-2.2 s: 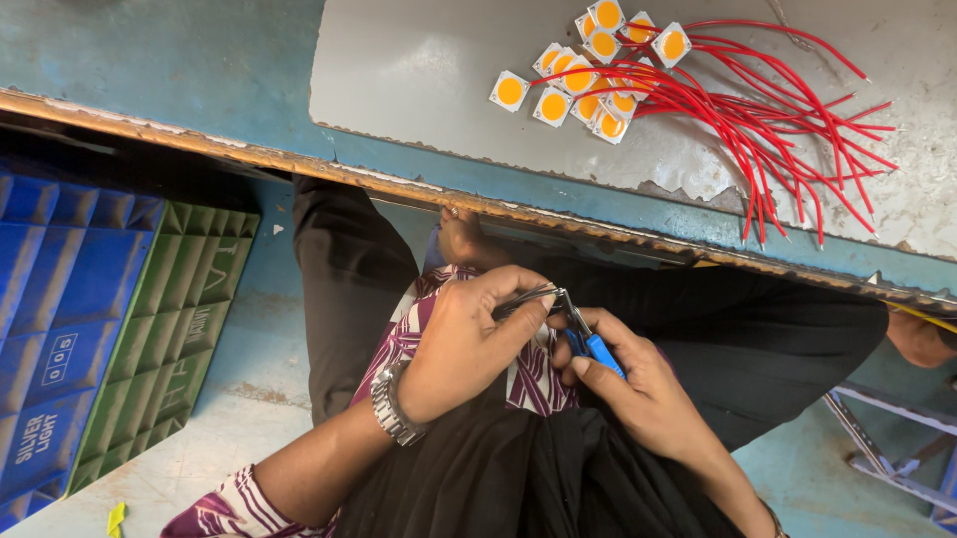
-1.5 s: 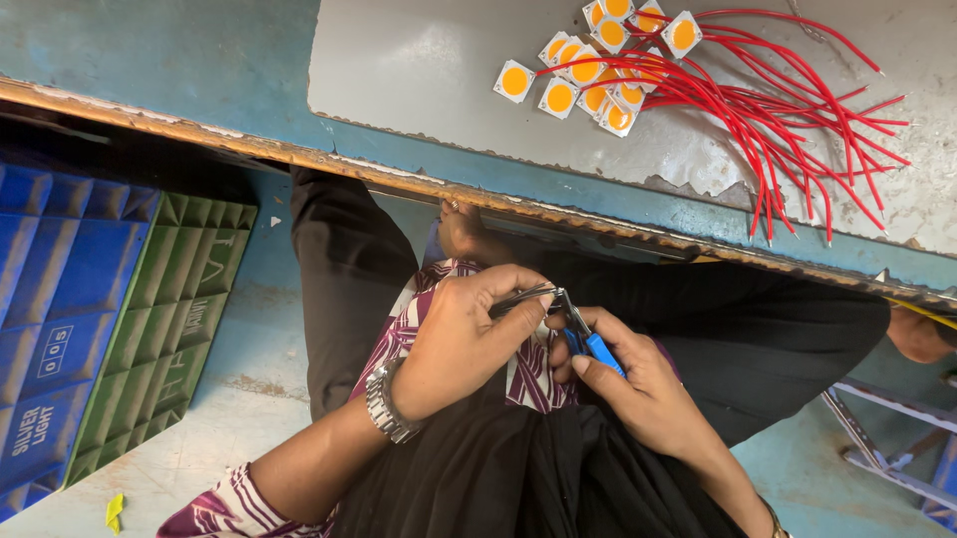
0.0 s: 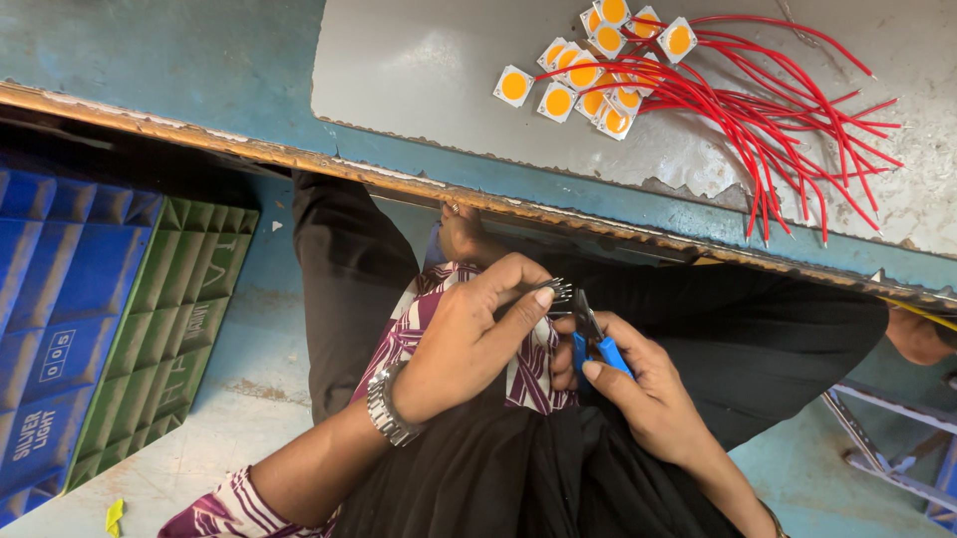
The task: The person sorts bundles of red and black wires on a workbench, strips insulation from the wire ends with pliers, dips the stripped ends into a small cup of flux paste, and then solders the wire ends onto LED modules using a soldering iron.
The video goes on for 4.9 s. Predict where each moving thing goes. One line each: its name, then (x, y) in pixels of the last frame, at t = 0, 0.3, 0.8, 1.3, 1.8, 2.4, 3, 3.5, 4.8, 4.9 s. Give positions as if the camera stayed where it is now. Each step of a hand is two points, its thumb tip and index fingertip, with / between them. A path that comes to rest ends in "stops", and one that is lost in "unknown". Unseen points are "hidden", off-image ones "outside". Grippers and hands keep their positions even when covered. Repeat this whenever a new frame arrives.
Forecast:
left hand: (543, 298)/(547, 292) (545, 300)/(544, 298) (545, 305)/(542, 302) (545, 304)/(544, 302) (541, 305)/(540, 302) (542, 306)/(548, 291) (543, 309)/(561, 274) stops

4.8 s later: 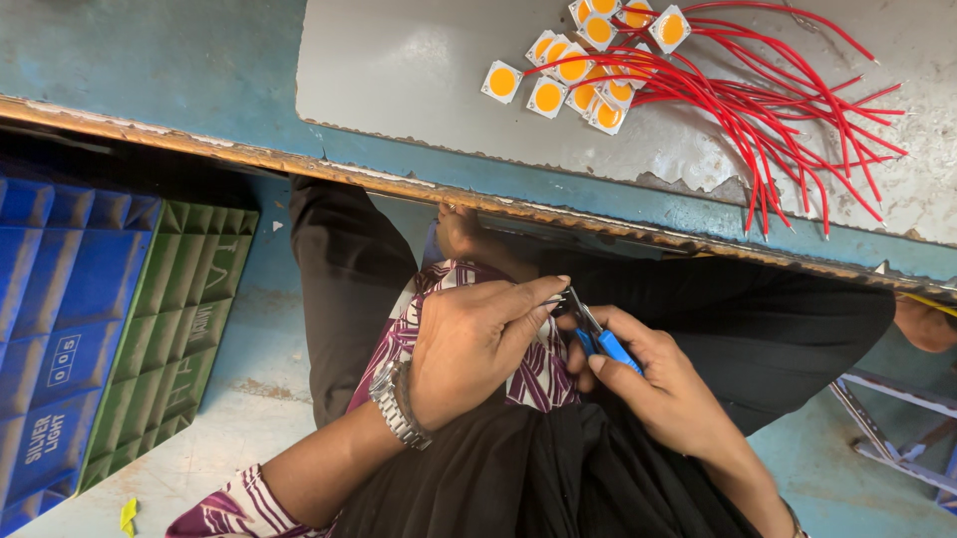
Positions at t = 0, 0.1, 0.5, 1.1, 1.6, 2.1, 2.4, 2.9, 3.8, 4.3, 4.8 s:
blue-handled cutting pliers: (597, 336) (594, 335) (599, 331) (592, 337) (592, 336) (591, 334) (591, 332) (591, 332) outside outside outside
small bunch of black wires: (541, 305) (542, 304) (535, 282) (533, 287) (528, 295) (527, 298) (526, 297) (526, 299) (507, 281) (444, 273) (376, 210)
left hand: (542, 309)/(562, 275) (540, 309)/(559, 275) (527, 292)/(543, 265) (544, 288)/(546, 279) (548, 298)/(549, 285) (548, 297)/(550, 280) (547, 295)/(549, 278) (548, 295)/(549, 279) (512, 294)/(518, 270) (434, 284)/(436, 303) (366, 219)/(377, 234)
right hand: (595, 363)/(564, 329) (590, 358)/(561, 331) (593, 358)/(566, 329) (590, 366)/(559, 330) (589, 362)/(558, 323) (589, 359)/(557, 320) (590, 357)/(558, 318) (590, 360)/(558, 319) (871, 364)/(839, 272) outside outside

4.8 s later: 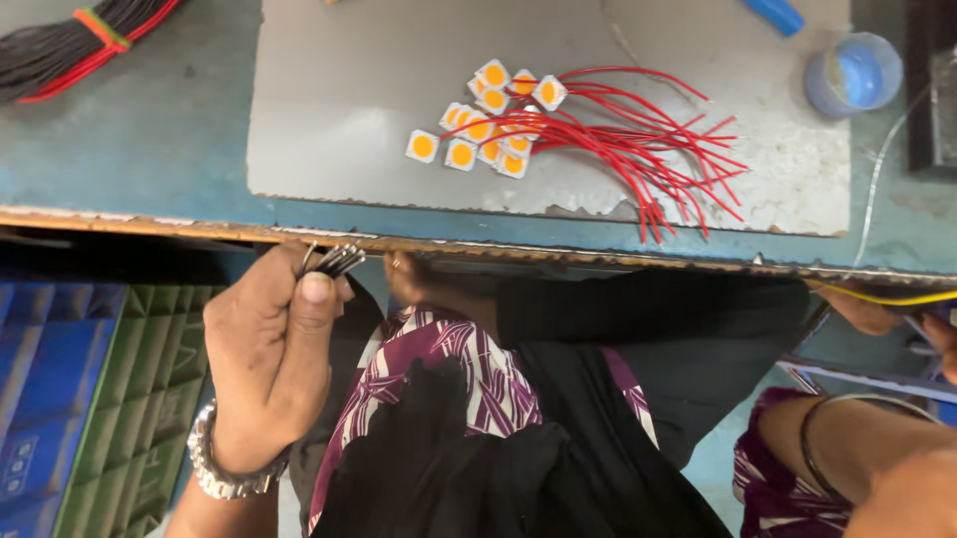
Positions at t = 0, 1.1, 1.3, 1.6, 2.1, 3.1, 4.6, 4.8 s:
small bunch of black wires: (326, 266) (279, 150) (274, 145) (267, 120) (300, 164) (611, 389) (585, 310) (575, 297)
left hand: (316, 275)/(331, 288) (289, 143)/(283, 157) (280, 145)/(274, 159) (267, 135)/(275, 143) (311, 166)/(311, 170) (615, 435)/(624, 406) (575, 322)/(581, 313) (567, 310)/(574, 304)
right hand: outside outside/(769, 536) (747, 520)/(664, 484) (671, 475)/(606, 434) (514, 381)/(490, 382) (623, 442)/(637, 388) (596, 315)/(580, 294) (582, 305)/(566, 284)

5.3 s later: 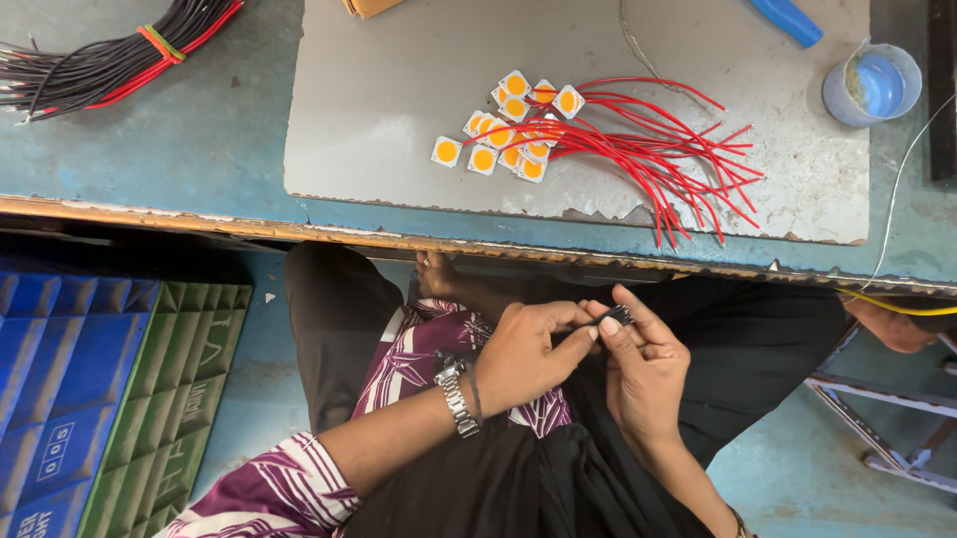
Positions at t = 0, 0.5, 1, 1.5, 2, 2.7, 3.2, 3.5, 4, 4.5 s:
left hand: (592, 332)/(593, 325) (591, 329)/(590, 326) (596, 335)/(595, 332) (592, 342)/(587, 338) (587, 343)/(580, 333) (593, 344)/(591, 339) (590, 345)/(596, 331) (592, 348)/(587, 347) (597, 347)/(595, 358) (594, 351)/(590, 360)
right hand: (610, 325)/(617, 289) (612, 324)/(625, 282) (619, 327)/(597, 306) (612, 328)/(596, 316) (614, 325)/(596, 311) (612, 332)/(592, 318) (611, 331)/(594, 319) (613, 330)/(594, 317) (618, 326)/(600, 314) (615, 336)/(634, 292)

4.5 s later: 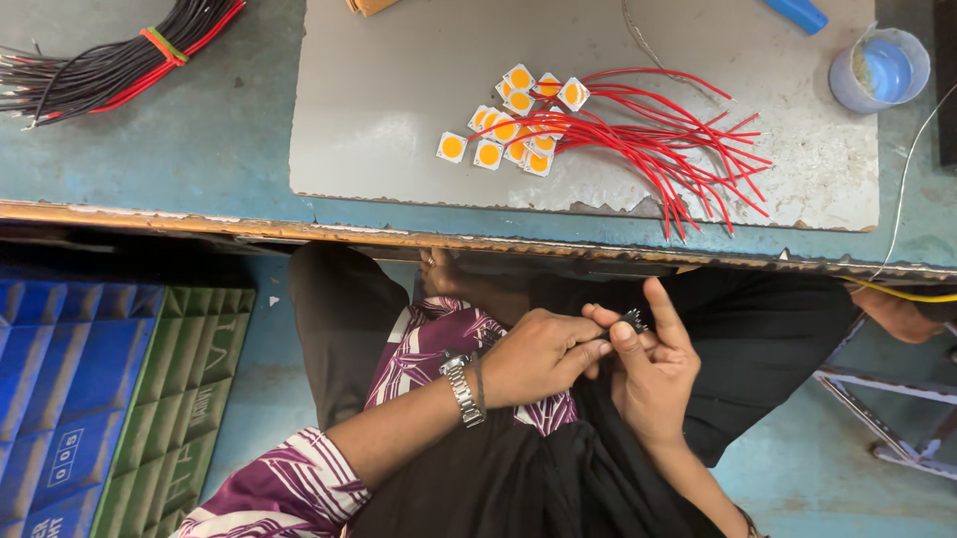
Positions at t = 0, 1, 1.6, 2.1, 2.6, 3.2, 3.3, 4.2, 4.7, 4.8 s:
small bunch of black wires: (619, 327) (611, 335) (612, 339) (615, 332) (615, 333) (614, 337) (617, 344) (440, 289) (498, 328) (568, 359)
small blue cup of flux paste: (878, 70) (878, 70) (878, 70) (878, 70) (878, 70) (878, 70) (878, 70) (817, 240) (782, 336) (701, 343)
left hand: (602, 346)/(597, 355) (608, 349)/(591, 364) (613, 356)/(597, 358) (615, 346)/(600, 356) (605, 347)/(584, 353) (612, 351)/(588, 354) (615, 358)/(598, 357) (440, 301)/(453, 304) (498, 332)/(500, 353) (556, 366)/(551, 384)
right hand: (622, 330)/(640, 286) (629, 330)/(626, 307) (630, 329)/(623, 309) (633, 327)/(628, 302) (628, 333)/(604, 309) (636, 330)/(610, 324) (654, 332)/(633, 327) (852, 159)/(866, 154) (705, 372)/(878, 341) (641, 375)/(797, 333)

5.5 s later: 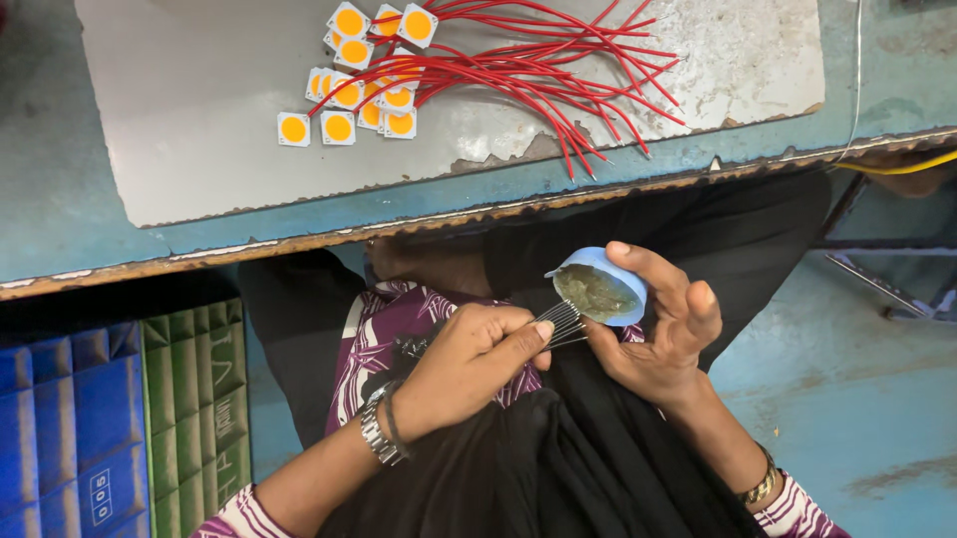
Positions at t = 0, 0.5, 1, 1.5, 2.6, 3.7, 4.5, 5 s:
small bunch of black wires: (550, 324) (548, 329) (549, 330) (550, 332) (548, 333) (547, 336) (539, 338) (525, 339)
small blue cup of flux paste: (600, 287) (599, 293) (595, 295) (596, 295) (584, 303) (592, 294) (599, 291) (619, 276)
left hand: (545, 328)/(538, 368) (539, 330)/(529, 369) (540, 331)/(536, 368) (543, 335)/(527, 372) (537, 331)/(522, 373) (538, 333)/(520, 376) (533, 340)/(493, 370) (518, 346)/(479, 371)
right hand: (583, 302)/(706, 288) (579, 303)/(702, 309) (577, 304)/(698, 312) (577, 303)/(697, 309) (574, 304)/(685, 330) (590, 291)/(684, 324) (589, 300)/(713, 296) (612, 291)/(760, 276)

